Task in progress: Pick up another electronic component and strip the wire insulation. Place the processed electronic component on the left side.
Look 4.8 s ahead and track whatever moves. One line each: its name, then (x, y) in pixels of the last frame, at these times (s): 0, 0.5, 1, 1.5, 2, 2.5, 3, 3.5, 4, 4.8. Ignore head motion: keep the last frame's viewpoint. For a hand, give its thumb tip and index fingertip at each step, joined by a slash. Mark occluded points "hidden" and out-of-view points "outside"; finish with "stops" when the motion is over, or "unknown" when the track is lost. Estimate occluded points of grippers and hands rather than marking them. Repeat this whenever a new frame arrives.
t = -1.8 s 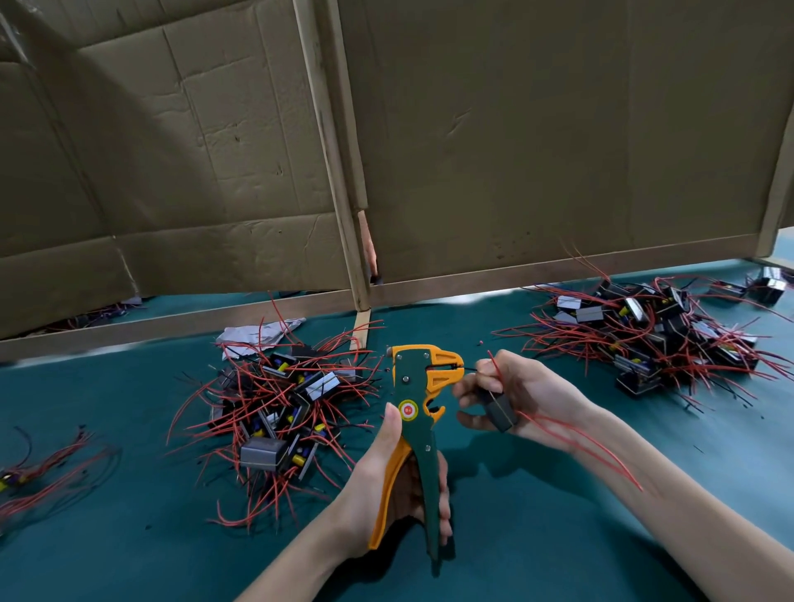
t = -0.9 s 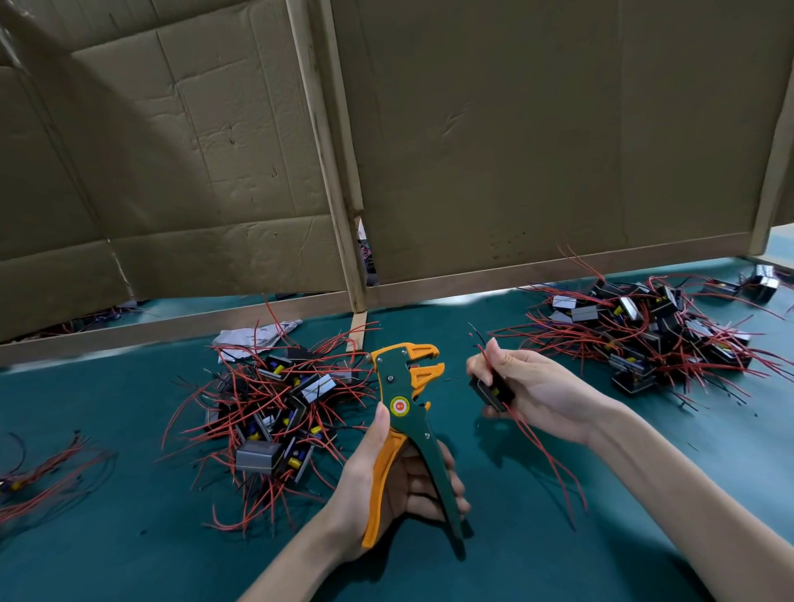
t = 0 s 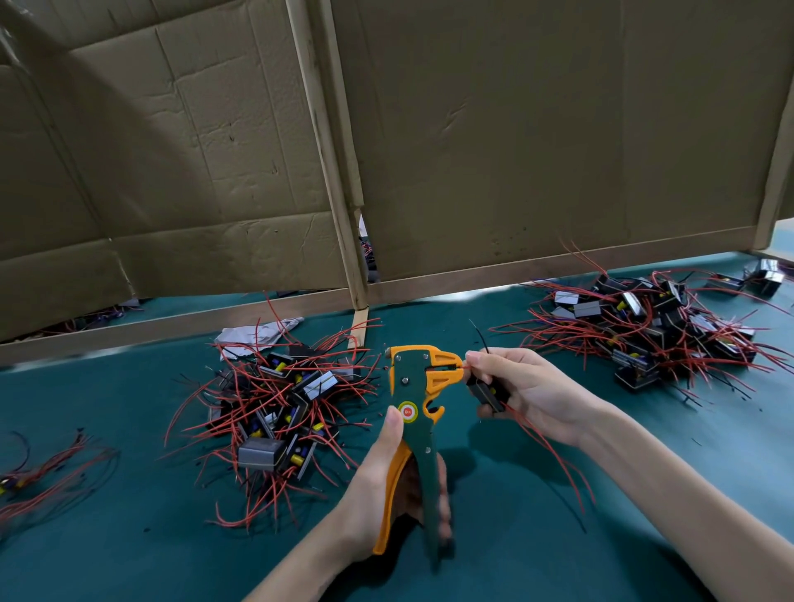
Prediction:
green and orange wire stripper: (413, 429) (410, 418) (400, 413) (404, 414) (404, 415) (402, 415) (402, 415) (396, 411) (392, 411) (401, 414)
black component with red wires: (489, 390) (488, 383) (283, 335) (281, 346) stops
black component with red wires: (588, 310) (588, 310) (588, 310) (589, 301) (589, 295) (575, 294) (503, 299) (473, 393) (471, 392) (508, 389)
left hand: (394, 410)/(442, 489) (394, 401)/(464, 461) (383, 393)/(451, 452) (389, 394)/(454, 454) (389, 396)/(452, 454) (390, 395)/(453, 454) (388, 395)/(451, 450) (385, 394)/(451, 446) (380, 393)/(447, 443) (391, 393)/(448, 450)
right hand: (467, 356)/(488, 382) (473, 340)/(487, 372) (285, 317)/(287, 259) (573, 300)/(569, 286) (612, 298)/(615, 297) (578, 300)/(586, 289) (505, 301)/(499, 308) (514, 358)/(504, 361) (488, 407)/(482, 404) (482, 368)/(496, 390)

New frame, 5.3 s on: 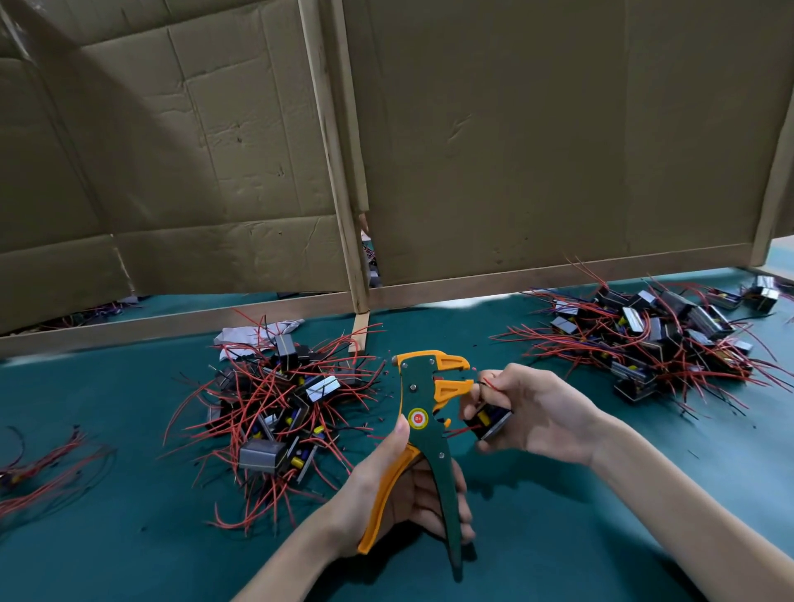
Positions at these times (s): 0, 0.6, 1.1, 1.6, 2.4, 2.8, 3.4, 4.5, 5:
green and orange wire stripper: (422, 437) (412, 432) (421, 436) (415, 438) (395, 417) (375, 416) (383, 434) (389, 414) (390, 415)
black component with red wires: (489, 421) (481, 422) (497, 402) (495, 407) (463, 357) (269, 296) (274, 356) (282, 355) (282, 355)
left hand: outside (426, 427)/(438, 502) (427, 423)/(472, 477) (429, 439)/(444, 503) (412, 406)/(451, 449) (392, 401)/(434, 426) (400, 408)/(434, 430) (412, 415)/(444, 445) (411, 414)/(446, 445)
right hand: (487, 385)/(507, 405) (472, 378)/(496, 403) (482, 365)/(506, 391) (475, 372)/(502, 398) (466, 356)/(462, 333) (263, 314)/(243, 290) (298, 386)/(278, 336) (569, 323)/(582, 326) (568, 319)/(569, 312)

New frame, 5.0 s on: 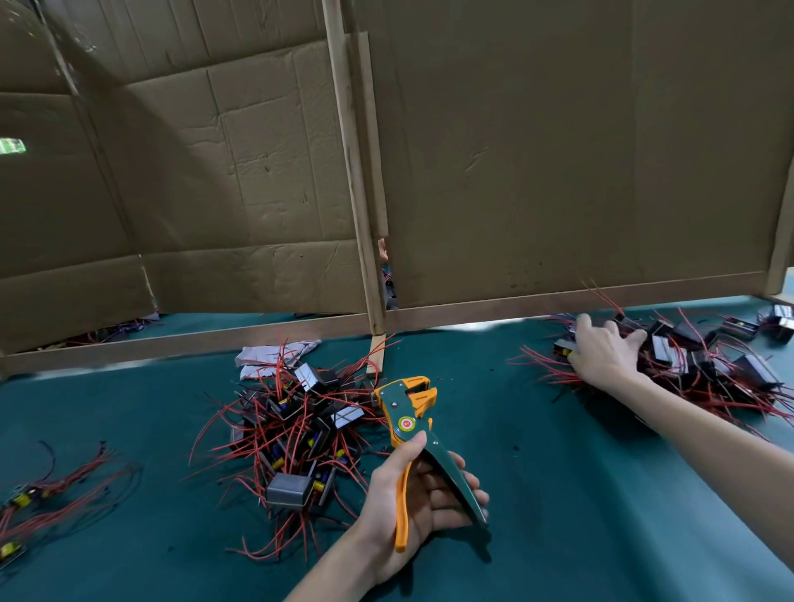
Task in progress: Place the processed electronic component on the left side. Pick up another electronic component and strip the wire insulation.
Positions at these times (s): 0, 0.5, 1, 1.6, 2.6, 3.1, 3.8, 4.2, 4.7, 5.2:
green and orange wire stripper: (414, 441) (415, 440) (414, 440) (415, 441) (413, 423) (435, 432) (432, 438) (440, 448) (440, 453) (436, 454)
black component with red wires: (566, 349) (540, 297) (507, 343) (494, 423) (510, 427) (519, 435) (510, 448) (521, 473) (518, 479) (518, 482)
left hand: (437, 441)/(469, 473) (430, 436)/(468, 472) (429, 438)/(469, 472) (425, 432)/(471, 474) (407, 419)/(454, 422) (424, 425)/(475, 431) (414, 426)/(474, 448) (421, 431)/(485, 464) (434, 442)/(478, 488) (408, 421)/(451, 485)
right hand: (586, 346)/(587, 339) (565, 300)/(560, 288) (513, 347)/(509, 356) (491, 432)/(483, 424) (500, 392)/(495, 411) (498, 397)/(510, 419) (489, 404)/(507, 425) (507, 391)/(537, 416) (500, 394)/(529, 418) (496, 398)/(524, 417)

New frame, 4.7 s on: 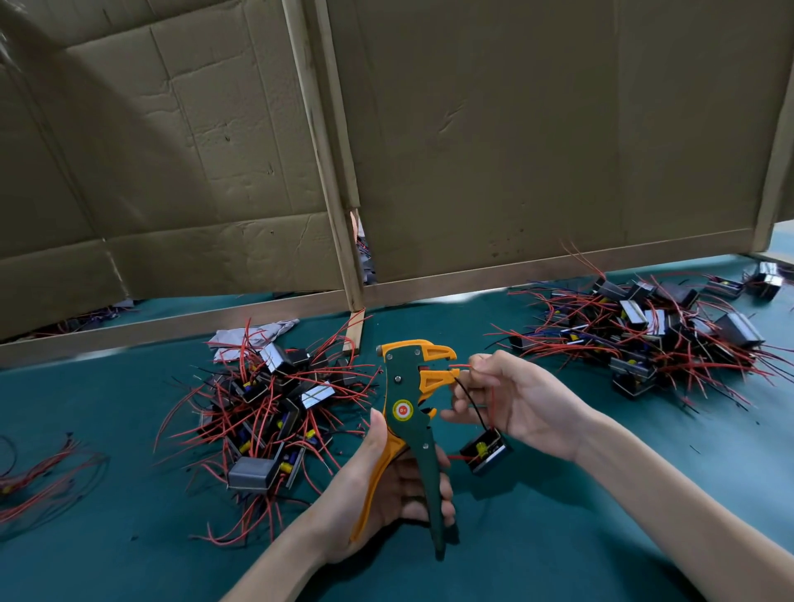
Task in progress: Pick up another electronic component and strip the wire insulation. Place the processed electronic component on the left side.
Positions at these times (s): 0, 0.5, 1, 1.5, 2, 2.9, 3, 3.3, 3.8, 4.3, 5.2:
green and orange wire stripper: (406, 428) (404, 430) (395, 420) (405, 428) (408, 433) (390, 413) (394, 412) (388, 413) (393, 413) (387, 413) (385, 413)
black component with red wires: (485, 451) (486, 454) (479, 429) (485, 435) (488, 440) (501, 350) (431, 314) (214, 359) (160, 445) stops
black component with red wires: (517, 343) (517, 343) (517, 343) (517, 343) (517, 343) (517, 343) (517, 343) (517, 343) (517, 343) (536, 351) (483, 395)
left hand: (395, 417)/(449, 461) (376, 397)/(420, 460) (373, 408)/(446, 453) (395, 416)/(449, 457) (378, 406)/(437, 470) (369, 395)/(437, 441) (370, 396)/(440, 444) (367, 396)/(437, 443) (374, 395)/(438, 442) (369, 397)/(433, 440) (367, 397)/(432, 438)
right hand: (469, 365)/(498, 387) (466, 369)/(493, 387) (464, 365)/(456, 392) (468, 359)/(484, 375) (464, 362)/(485, 380) (478, 262)/(480, 292) (437, 234)/(435, 258) (267, 367)/(265, 310) (554, 342)/(537, 326) (536, 350)/(536, 333) (456, 371)/(451, 392)

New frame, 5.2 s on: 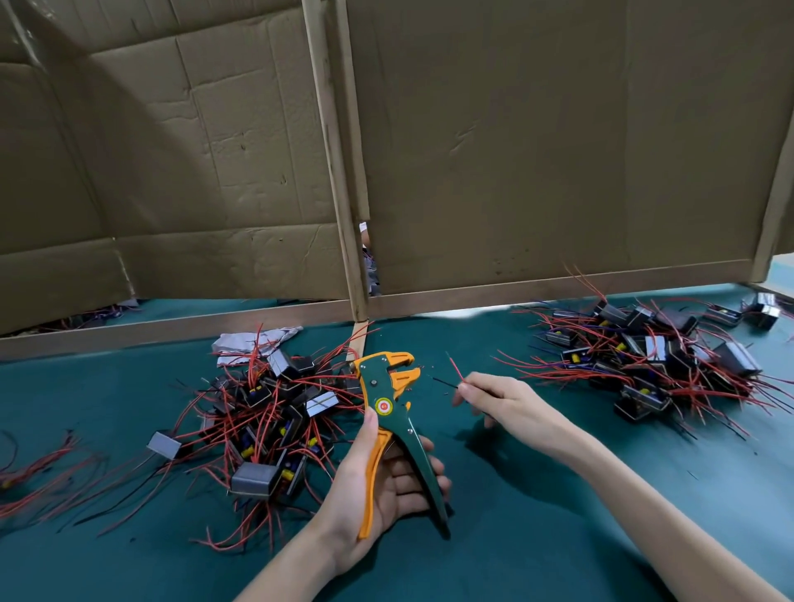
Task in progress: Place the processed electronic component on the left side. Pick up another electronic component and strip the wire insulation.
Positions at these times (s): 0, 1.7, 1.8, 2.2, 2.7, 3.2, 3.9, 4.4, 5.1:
green and orange wire stripper: (390, 425) (400, 437) (408, 437) (408, 440) (406, 443) (398, 428) (392, 427) stops
black component with red wires: (489, 411) (489, 436) (491, 430) (499, 421) (495, 427) (491, 419) (215, 398) stops
black component with red wires: (577, 356) (577, 356) (577, 356) (577, 356) (577, 356) (577, 356) (577, 356) (580, 354) (499, 359)
left hand: (373, 408)/(434, 451) (405, 435)/(424, 501) (404, 430)/(444, 483) (402, 435)/(449, 473) (414, 437)/(441, 488) (385, 415)/(443, 461) (385, 408)/(439, 457) (389, 411)/(436, 455) (385, 412)/(431, 451)
right hand: (460, 386)/(454, 407) (465, 383)/(495, 407) (466, 375)/(496, 401) (469, 368)/(500, 396) (461, 372)/(488, 399) (469, 364)/(484, 396) (298, 368)/(301, 320) (574, 364)/(576, 346) (492, 359)/(479, 328)

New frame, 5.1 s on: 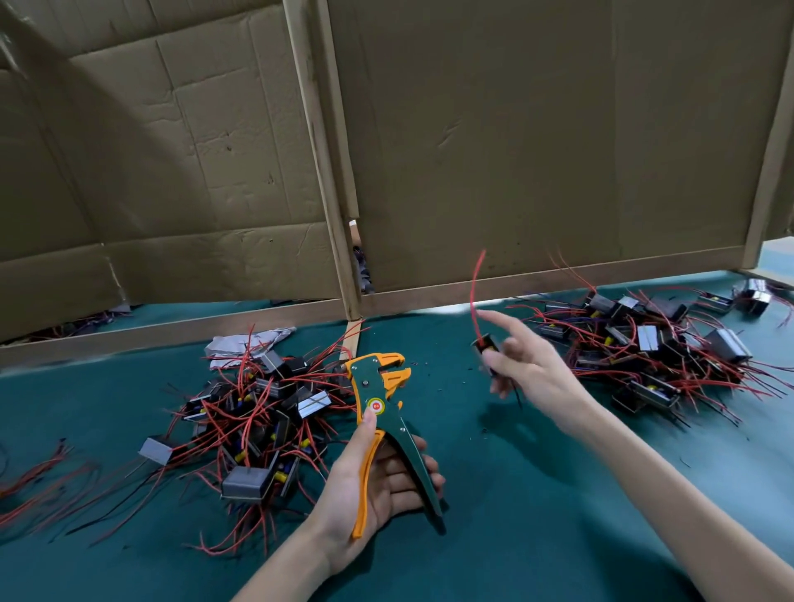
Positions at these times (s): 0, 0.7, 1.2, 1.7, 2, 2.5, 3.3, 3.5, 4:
green and orange wire stripper: (382, 423) (382, 424) (382, 423) (386, 424) (399, 432) (403, 437) (396, 434) (391, 429) (402, 438)
black component with red wires: (489, 354) (475, 419) (470, 427) (480, 412) (483, 419) (481, 419) (482, 427) (486, 422) (488, 418)
left hand: (375, 411)/(424, 448) (373, 410)/(423, 448) (374, 410)/(427, 449) (378, 413)/(431, 455) (375, 412)/(440, 470) (393, 419)/(447, 470) (375, 417)/(441, 475) (371, 418)/(439, 469) (393, 415)/(445, 465)
right hand: (482, 354)/(469, 323) (497, 393)/(474, 385) (463, 405)/(467, 411) (457, 382)/(455, 403) (459, 371)/(469, 390) (459, 370)/(464, 393) (448, 386)/(444, 403) (448, 387)/(445, 406) (451, 380)/(467, 394)

